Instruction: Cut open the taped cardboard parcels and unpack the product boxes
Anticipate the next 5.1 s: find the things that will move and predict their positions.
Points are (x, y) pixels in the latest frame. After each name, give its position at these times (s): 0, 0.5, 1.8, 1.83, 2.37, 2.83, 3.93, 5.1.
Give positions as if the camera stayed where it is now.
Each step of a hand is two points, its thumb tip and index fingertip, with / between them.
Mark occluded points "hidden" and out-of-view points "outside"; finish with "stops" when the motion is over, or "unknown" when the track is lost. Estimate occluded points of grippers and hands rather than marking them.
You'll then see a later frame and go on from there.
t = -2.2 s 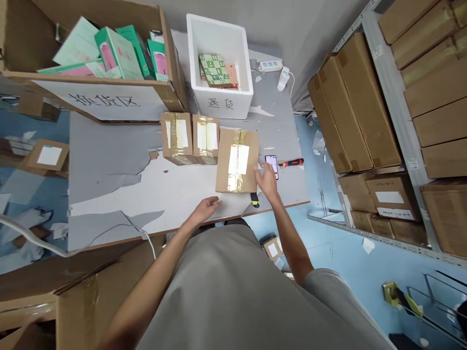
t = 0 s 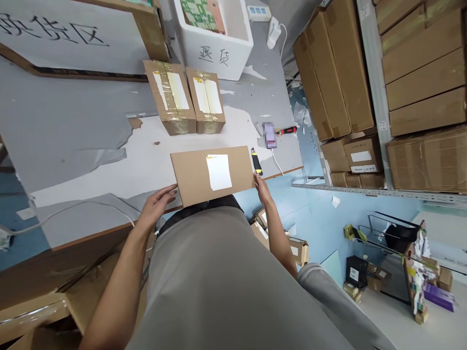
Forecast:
long taped cardboard parcel: (214, 174) (213, 164) (243, 166) (242, 166) (205, 170) (189, 172) (203, 176) (197, 165)
left hand: (177, 192)/(179, 187) (184, 196)/(180, 194) (242, 184)/(236, 177) (236, 183)/(229, 177) (156, 188)/(157, 190) (138, 196)/(139, 198) (164, 192)/(164, 186) unknown

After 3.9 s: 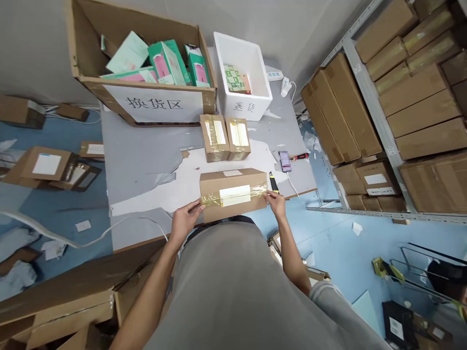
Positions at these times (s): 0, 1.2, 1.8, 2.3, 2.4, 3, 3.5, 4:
long taped cardboard parcel: (233, 193) (230, 184) (230, 184) (231, 182) (232, 181) (238, 188) stops
small taped cardboard parcel: (215, 136) hidden (242, 131) stops
small taped cardboard parcel: (238, 137) (240, 135) (263, 130) stops
black and yellow utility knife: (274, 183) (274, 183) (274, 183) (270, 181) (268, 180) (269, 175) (229, 196) (228, 197)
right hand: (262, 191)/(262, 191) (243, 147)/(243, 140) (264, 163)/(270, 157) (268, 180)/(266, 178) (266, 178)/(263, 178) (266, 179)/(263, 172) (228, 197)/(224, 193) (228, 197)/(226, 193)

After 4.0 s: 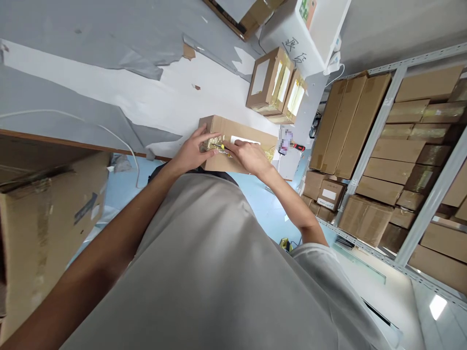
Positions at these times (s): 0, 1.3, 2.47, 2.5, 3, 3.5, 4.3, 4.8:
long taped cardboard parcel: (237, 146) (246, 150) (228, 146) (228, 146) (249, 144) (244, 147) stops
black and yellow utility knife: (227, 151) (287, 159) (263, 156) (264, 157) (285, 156) (267, 154) (231, 144) (227, 139)
left hand: (222, 152)/(220, 135) (232, 153)/(210, 133) (208, 135)/(196, 133) (206, 135)/(193, 133) (215, 135)/(208, 134) (236, 120)/(231, 113) (230, 120)/(231, 114) (231, 121)/(231, 116)
right hand: (228, 151)/(223, 144) (282, 159)/(273, 156) (261, 153)/(257, 157) (261, 153)/(257, 157) (284, 157)/(279, 148) (267, 158)/(265, 147) (224, 142)/(226, 139) (225, 148)/(225, 144)

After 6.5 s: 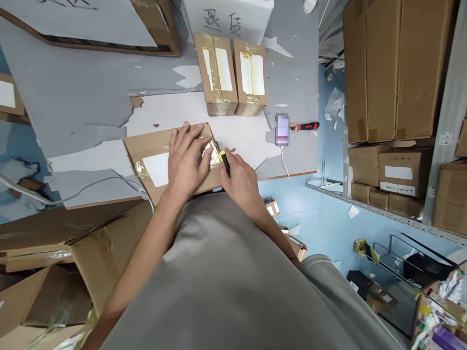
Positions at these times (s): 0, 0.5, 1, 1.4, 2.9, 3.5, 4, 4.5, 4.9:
long taped cardboard parcel: (174, 163) (170, 165) (173, 167) (170, 167) (241, 156) (239, 155) (239, 156) (243, 158) (243, 160)
black and yellow utility knife: (225, 161) (216, 149) (231, 183) (220, 151) (283, 146) (221, 160) (218, 162) (292, 159) (291, 157)
left hand: (211, 149)/(212, 139) (211, 149)/(214, 137) (214, 151)/(218, 141) (213, 150)/(213, 139) (204, 150)/(209, 153) (214, 165)/(209, 153) stops
right hand: (224, 164)/(221, 149) (218, 155)/(218, 152) (232, 192)/(234, 177) (203, 161)/(213, 147) (281, 149)/(281, 145) (222, 162)/(221, 155) (221, 163)/(218, 159) (291, 160)/(281, 156) (289, 160)/(280, 155)

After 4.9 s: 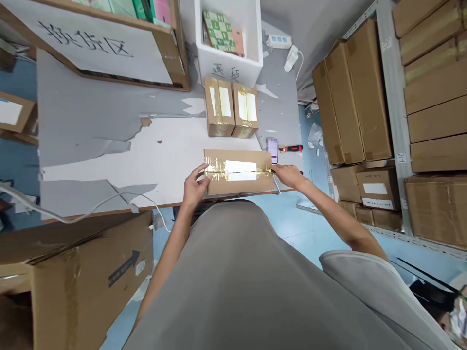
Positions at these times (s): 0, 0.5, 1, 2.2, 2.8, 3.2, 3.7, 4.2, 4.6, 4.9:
long taped cardboard parcel: (239, 172) (200, 172) (203, 176) (230, 159) (236, 163) (237, 161) (238, 163) (236, 164) (208, 173) (205, 176)
black and yellow utility knife: (281, 170) (249, 172) (259, 180) (266, 156) (266, 152) (228, 185) (220, 182) (277, 158) (249, 178) (248, 179)
left hand: (211, 175)/(208, 165) (172, 167)/(164, 164) (175, 169)/(169, 167) (200, 169)/(197, 169) (215, 159)/(210, 152) (216, 159)/(210, 153) (217, 161)/(211, 154) (213, 159)/(207, 152) (198, 160)/(179, 148) (198, 167)/(171, 151)
right hand: (279, 172)/(271, 169) (246, 176)/(236, 174) (258, 183)/(248, 179) (263, 157)/(257, 149) (267, 157)/(263, 141) (225, 186)/(223, 175) (230, 188)/(225, 182) (271, 162)/(270, 157) (248, 176)/(246, 169) (246, 179)/(242, 171)

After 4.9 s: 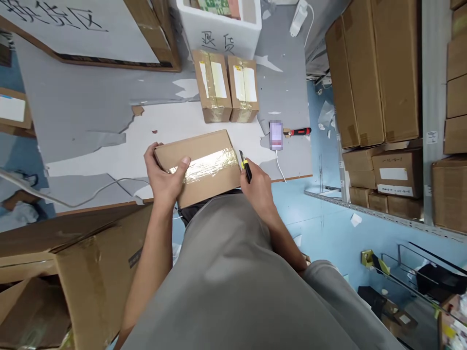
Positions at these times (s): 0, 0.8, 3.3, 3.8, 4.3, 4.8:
long taped cardboard parcel: (199, 168) (199, 166) (212, 158) (205, 162) (206, 163) (206, 154)
black and yellow utility knife: (247, 169) (237, 155) hidden hidden (258, 169) (258, 169)
left hand: (189, 159)/(159, 142) (190, 158)/(160, 143) (178, 152)/(174, 162) (164, 170)/(163, 165) (162, 172)/(165, 168) (170, 190)/(171, 181)
right hand: (244, 170)/(239, 161) (244, 166)/(239, 163) (251, 158)/(252, 149) (235, 160)/(230, 135) (235, 156)/(227, 135) (239, 124)/(243, 115)

